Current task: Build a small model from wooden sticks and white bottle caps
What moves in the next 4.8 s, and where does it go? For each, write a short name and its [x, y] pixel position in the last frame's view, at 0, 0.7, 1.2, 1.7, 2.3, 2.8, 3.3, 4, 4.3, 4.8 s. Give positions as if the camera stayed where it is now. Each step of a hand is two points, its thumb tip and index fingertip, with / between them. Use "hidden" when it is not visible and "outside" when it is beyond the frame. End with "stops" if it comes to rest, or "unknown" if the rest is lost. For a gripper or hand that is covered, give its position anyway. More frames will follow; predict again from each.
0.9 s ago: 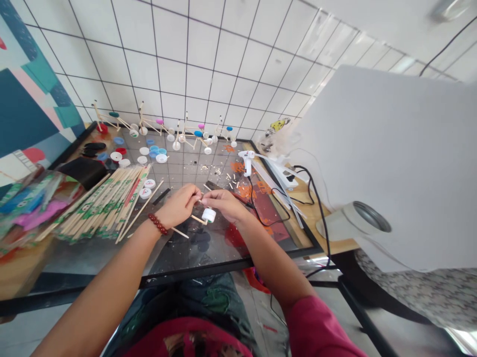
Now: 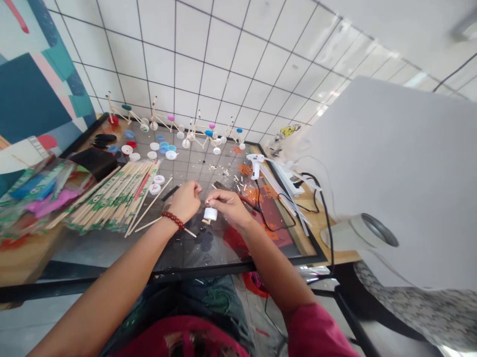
white bottle cap and stick assembly: [210, 214] [201, 197] [200, 193] [208, 204] [204, 202] [203, 203] [203, 204] [203, 206] [202, 206] [203, 198]
short wooden stick: hidden [197, 178] [204, 180] [215, 192] [216, 193] [215, 195] [213, 198] [213, 200] [213, 200] [213, 195]
left hand: [198, 190]/[199, 194] [202, 180]/[196, 178] [204, 181]/[201, 179] [213, 193]/[214, 189] [216, 190]/[213, 191] [216, 192]/[213, 193] [217, 193]/[213, 195] [217, 194]/[213, 198] [217, 193]/[212, 198] [207, 182]/[207, 186]
right hand: [206, 200]/[207, 202] [208, 193]/[215, 191] [218, 183]/[217, 187] [218, 186]/[220, 185] [215, 195]/[215, 188] [213, 196]/[215, 191] [211, 199]/[213, 193] [210, 201]/[212, 195] [210, 199]/[212, 194] [212, 192]/[214, 192]

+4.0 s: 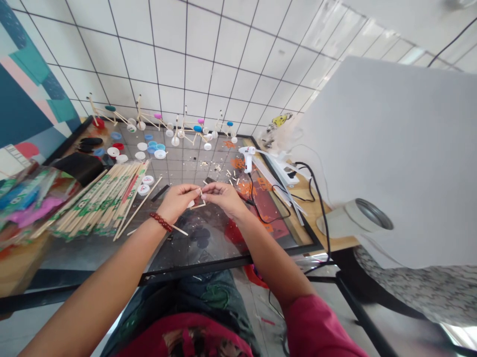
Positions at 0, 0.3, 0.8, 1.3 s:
white bottle cap and stick assembly: [192, 203] [192, 203] [192, 196] [195, 194]
left hand: [206, 191]/[203, 195] [206, 189]/[202, 195] [195, 179]/[196, 183] [196, 181]/[198, 181]
right hand: [199, 198]/[202, 192] [199, 196]/[202, 191] [200, 189]/[203, 189] [203, 187]/[203, 186]

